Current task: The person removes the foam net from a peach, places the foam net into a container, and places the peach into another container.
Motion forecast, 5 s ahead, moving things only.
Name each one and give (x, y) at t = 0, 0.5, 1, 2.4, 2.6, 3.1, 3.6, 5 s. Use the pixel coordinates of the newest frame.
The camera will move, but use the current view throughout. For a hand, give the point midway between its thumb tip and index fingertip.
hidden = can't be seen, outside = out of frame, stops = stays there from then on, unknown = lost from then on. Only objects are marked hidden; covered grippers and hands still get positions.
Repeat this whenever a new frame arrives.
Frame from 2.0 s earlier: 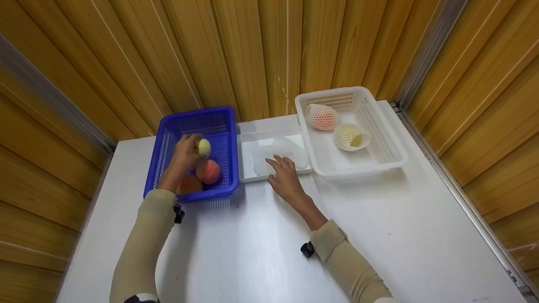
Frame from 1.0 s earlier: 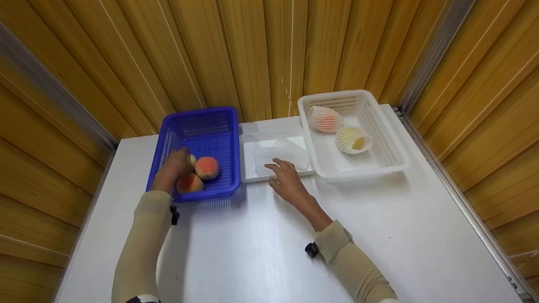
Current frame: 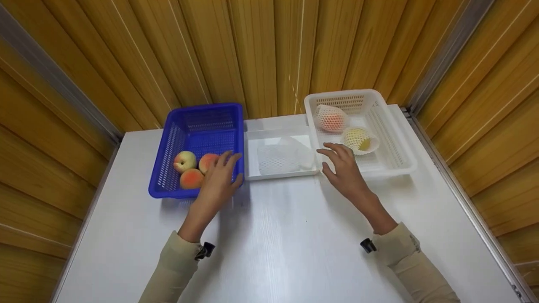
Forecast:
yellow peach: (357, 141) (357, 141) (357, 141) (354, 141) (355, 140) (355, 141) (355, 141) (353, 122)
white foam net: (360, 141) (360, 141) (360, 141) (354, 142) (355, 141) (355, 142) (355, 142) (351, 122)
left hand: (246, 167) (272, 169) (323, 169) (331, 162) stops
right hand: (325, 160) (351, 150) (354, 142) (350, 140) (352, 140) (354, 140) (352, 139) (351, 123)

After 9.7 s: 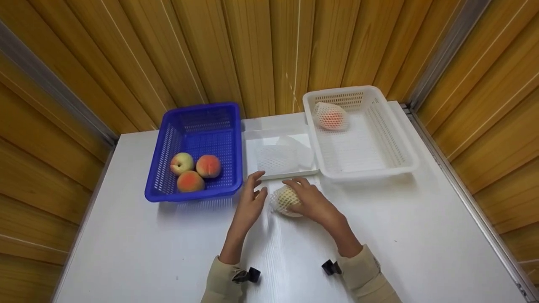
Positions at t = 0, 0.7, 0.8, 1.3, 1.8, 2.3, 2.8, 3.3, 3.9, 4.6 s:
yellow peach: (289, 201) (289, 197) (290, 194) (293, 188) (294, 190) (294, 189) (290, 192) (288, 192) (284, 192) (279, 191)
white foam net: (286, 201) (287, 197) (288, 194) stops
left hand: (270, 183) (275, 185) (274, 185) (277, 184) (278, 185) (288, 189) (289, 191) (287, 191) (282, 192) (279, 191)

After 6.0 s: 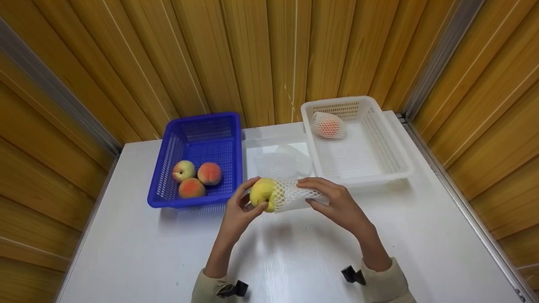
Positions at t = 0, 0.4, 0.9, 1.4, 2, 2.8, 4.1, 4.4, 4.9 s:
yellow peach: (267, 194) (262, 194) (256, 194) (249, 194) (233, 190) (218, 178) (210, 178) stops
white foam net: (295, 194) (299, 192) (302, 191) (305, 188) (302, 177) (289, 149) (287, 161) (285, 159) (283, 153)
left hand: (269, 193) (265, 193) (258, 194) (250, 193) (233, 189) (218, 177) stops
right hand: (307, 197) (309, 196) (311, 194) (314, 190) (314, 180) (301, 150) (282, 170) stops

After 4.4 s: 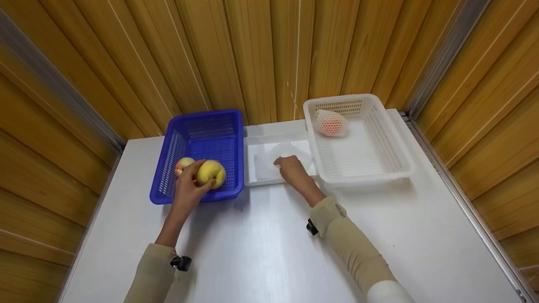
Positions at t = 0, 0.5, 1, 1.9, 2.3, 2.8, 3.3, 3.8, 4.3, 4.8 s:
yellow peach: (211, 174) (212, 171) (212, 170) (217, 174) (221, 178) stops
left hand: (214, 173) (217, 172) (216, 169) (221, 172) (226, 178) (224, 181) (226, 182) (242, 187) (260, 192) (285, 191)
right hand: (283, 168) (284, 166) (282, 165) (281, 161) (285, 159) (302, 153) (324, 148) (337, 142) (342, 140) (348, 136)

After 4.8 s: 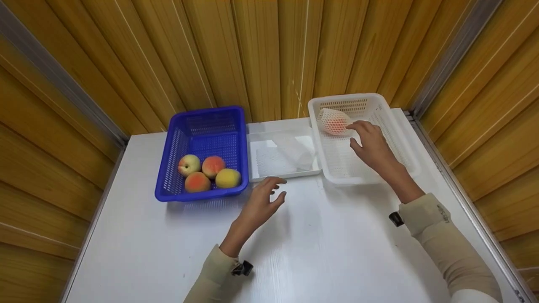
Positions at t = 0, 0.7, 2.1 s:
left hand: (290, 190) (317, 180) (333, 170)
right hand: (354, 137) (357, 134) (348, 114)

